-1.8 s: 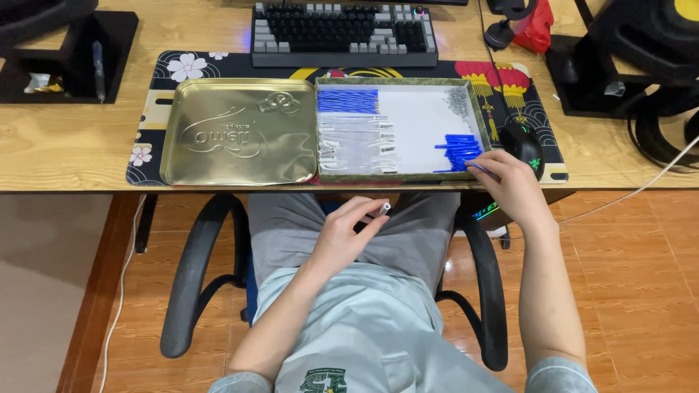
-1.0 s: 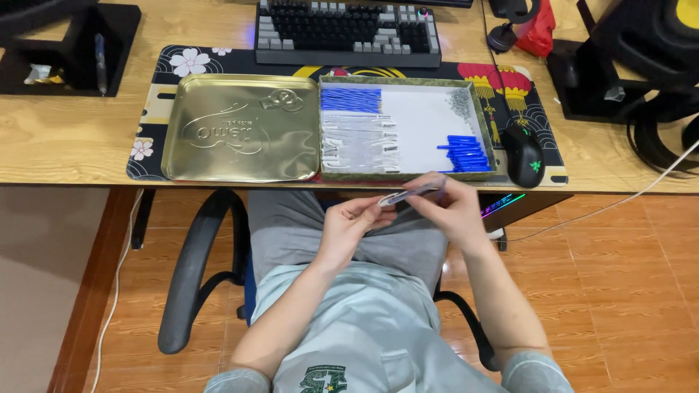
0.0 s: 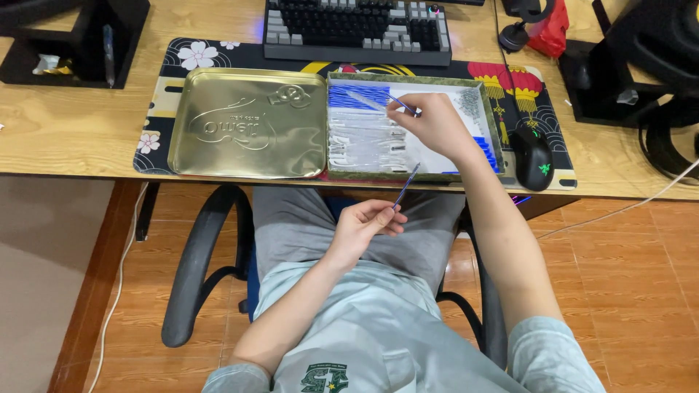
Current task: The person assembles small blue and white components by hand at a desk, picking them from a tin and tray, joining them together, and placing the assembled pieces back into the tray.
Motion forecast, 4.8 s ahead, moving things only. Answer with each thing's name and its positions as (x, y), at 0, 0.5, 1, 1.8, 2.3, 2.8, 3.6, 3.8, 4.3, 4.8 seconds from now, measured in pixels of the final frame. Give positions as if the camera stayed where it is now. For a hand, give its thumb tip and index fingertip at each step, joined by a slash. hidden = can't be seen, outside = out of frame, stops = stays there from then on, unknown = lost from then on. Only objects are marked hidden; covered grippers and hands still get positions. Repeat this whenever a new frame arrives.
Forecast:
clear pen barrel with white clip: (374, 104) (370, 106) (355, 128) hidden hidden hidden hidden hidden hidden hidden
thin blue ink refill: (400, 103) (395, 100) (366, 124) (385, 126) (475, 73) (474, 83) (447, 63) (399, 73) hidden hidden
thin blue ink refill: (403, 191) (406, 198) (405, 195) (363, 171) (371, 158) (350, 89) hidden hidden hidden hidden
small metal spring: (415, 170) (421, 179) (419, 176) (362, 150) hidden hidden hidden hidden hidden hidden
left hand: (393, 212)/(400, 208) (395, 214)/(402, 212) (394, 212)/(401, 210) (366, 191)/(370, 186) (363, 186)/(364, 183) (327, 99)/(330, 98) (328, 88)/(332, 94) (334, 74)/(337, 79) (312, 77)/(315, 83) (355, 81)/(363, 71)
right hand: (394, 114)/(390, 108) (382, 117)/(379, 101) (361, 136)/(363, 132) (368, 147)/(361, 139) (481, 88)/(491, 98) (478, 95)/(481, 96) (455, 74)/(452, 68) (412, 83)/(402, 67) (358, 87)/(358, 90) (359, 60)/(345, 61)

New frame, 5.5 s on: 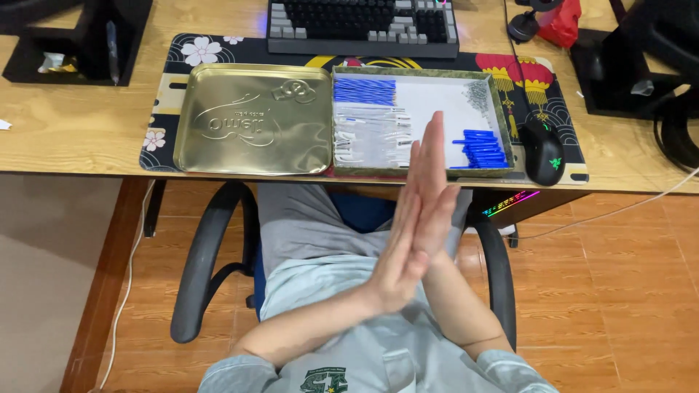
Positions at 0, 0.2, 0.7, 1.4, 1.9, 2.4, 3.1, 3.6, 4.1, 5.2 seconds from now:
clear pen barrel with white clip: hidden hidden hidden hidden hidden (386, 139) (388, 179) (378, 208) (383, 209) (369, 198)
left hand: (419, 247)/(410, 195) (410, 226)/(402, 171) (391, 195)/(400, 137) (381, 198)/(393, 177) (379, 198)/(389, 195) (383, 202)/(390, 200) (347, 182)/(381, 194) (383, 206)/(392, 199) (388, 211)/(393, 207) (375, 200)/(380, 188)
right hand: (459, 181)/(437, 117) (407, 214)/(398, 160) (394, 199)/(386, 147) (400, 221)/(381, 221) (412, 144)/(415, 125) (411, 151)/(408, 136) (420, 153)/(418, 150) (458, 100)/(456, 102) (465, 98)/(469, 101) (403, 184)/(397, 177)

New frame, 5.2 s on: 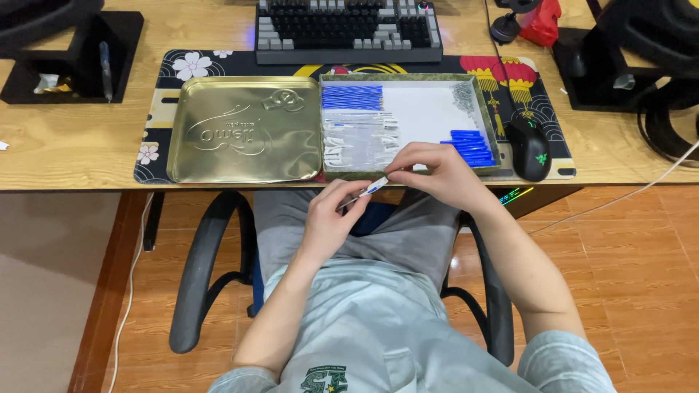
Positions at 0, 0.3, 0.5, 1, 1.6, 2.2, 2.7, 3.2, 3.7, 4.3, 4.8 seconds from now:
clear pen barrel with white clip: (359, 195) (359, 197) (359, 195) (356, 192) (357, 190) (335, 176) (347, 195) (347, 199) (351, 199) stops
thin blue ink refill: hidden hidden hidden hidden hidden (357, 74) (412, 138) (397, 158) (392, 173) hidden hidden
left hand: (366, 197)/(370, 185) (366, 196)/(368, 186) (365, 196)/(367, 185) (362, 193)/(363, 184) (361, 194)/(364, 185) (341, 183)/(339, 156) (355, 192)/(357, 175) (360, 195)/(360, 182) (365, 195)/(368, 180) stops
right hand: (391, 179)/(385, 173) (385, 183)/(377, 176) (381, 183)/(373, 174) (398, 104)/(396, 103) (374, 103)/(375, 105) (391, 90)/(383, 85) (389, 159)/(388, 149) (382, 173)/(378, 163) (383, 183)/(375, 180) (468, 130)/(466, 129) (461, 125)/(470, 129)

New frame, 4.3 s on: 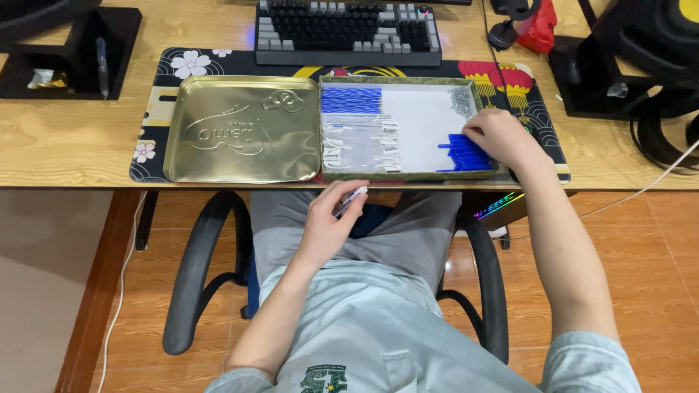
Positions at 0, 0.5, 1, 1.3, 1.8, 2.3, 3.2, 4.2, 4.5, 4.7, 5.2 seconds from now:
clear pen barrel with white clip: (348, 201) (349, 203) (350, 203) (346, 208) (346, 208) (353, 208) (363, 218) (385, 212) (260, 132) (218, 123) (183, 105)
blue pen plunger: hidden (458, 129) (411, 160) (381, 190) (379, 194) (372, 199) (379, 214) (404, 206) (279, 118) (232, 115) hidden
left hand: (362, 196)/(367, 182) (363, 197)/(369, 184) (365, 198)/(369, 185) (366, 198)/(372, 189) (368, 201)/(370, 193) (373, 206)/(371, 189) (380, 215)/(386, 206) (379, 210)/(391, 202) (265, 139)/(269, 132) (220, 127)/(223, 123) (184, 114)/(188, 112)
right hand: (465, 132)/(463, 131) (458, 127)/(467, 131) (414, 159)/(413, 150) (390, 188)/(383, 183) (383, 192)/(371, 188) (376, 197)/(376, 191) (362, 236)/(361, 172) (400, 225)/(394, 153) (454, 199)/(459, 136) (489, 188)/(502, 133) (535, 134)/(536, 115)

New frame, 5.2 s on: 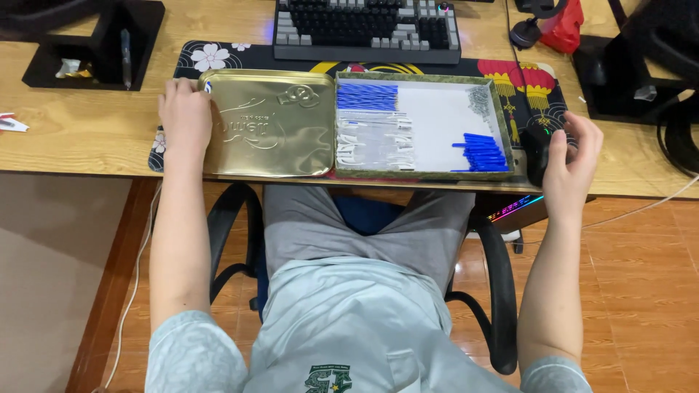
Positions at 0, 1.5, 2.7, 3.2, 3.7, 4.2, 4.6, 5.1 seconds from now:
clear pen barrel with white clip: hidden (377, 97) (353, 137) (357, 145) (358, 145) (357, 141) (356, 139) (397, 123)
left hand: (203, 104)/(207, 103) (360, 105)/(358, 88) (353, 145)/(356, 140) (360, 153)/(358, 144) (360, 152)/(361, 144) (357, 149)/(360, 145) (355, 148)/(357, 143) (408, 137)/(399, 125)
right hand: (559, 135)/(561, 116) (408, 93)/(404, 96) (472, 110)/(476, 115) (469, 113)/(470, 110) (475, 108)/(473, 107) (484, 110)/(475, 113) (489, 105)/(484, 119) (450, 106)/(443, 112)

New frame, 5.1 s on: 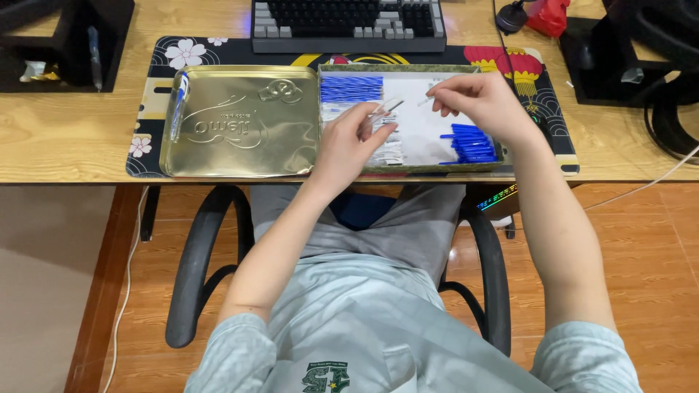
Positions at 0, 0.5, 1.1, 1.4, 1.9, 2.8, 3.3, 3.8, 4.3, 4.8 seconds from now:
clear pen barrel with white clip: (381, 114) (391, 99) (341, 91) (325, 99) (307, 102) (319, 114) (351, 124) (354, 134) (351, 131) (328, 129)
small metal spring: (424, 102) (407, 106) hidden hidden hidden hidden hidden hidden hidden hidden
small metal spring: hidden hidden hidden hidden hidden (385, 98) (367, 111) (376, 117) (372, 117) hidden
left hand: (393, 128)/(384, 116) (402, 108)/(399, 112) (355, 106)/(365, 113) (341, 111)/(349, 118) (322, 114)/(331, 122) (339, 122)/(342, 133) (353, 130)/(360, 134) (359, 140)/(361, 127) (356, 141)/(359, 122) (338, 135)/(345, 122)
right hand: (436, 94)/(428, 101) (415, 108)/(406, 99) (448, 87)/(448, 81) (434, 103)/(431, 104) (392, 90)/(390, 92) (391, 93)/(388, 98) (372, 115)/(368, 106) (383, 113)/(380, 106) (378, 120)/(373, 113) (359, 92)/(359, 89)

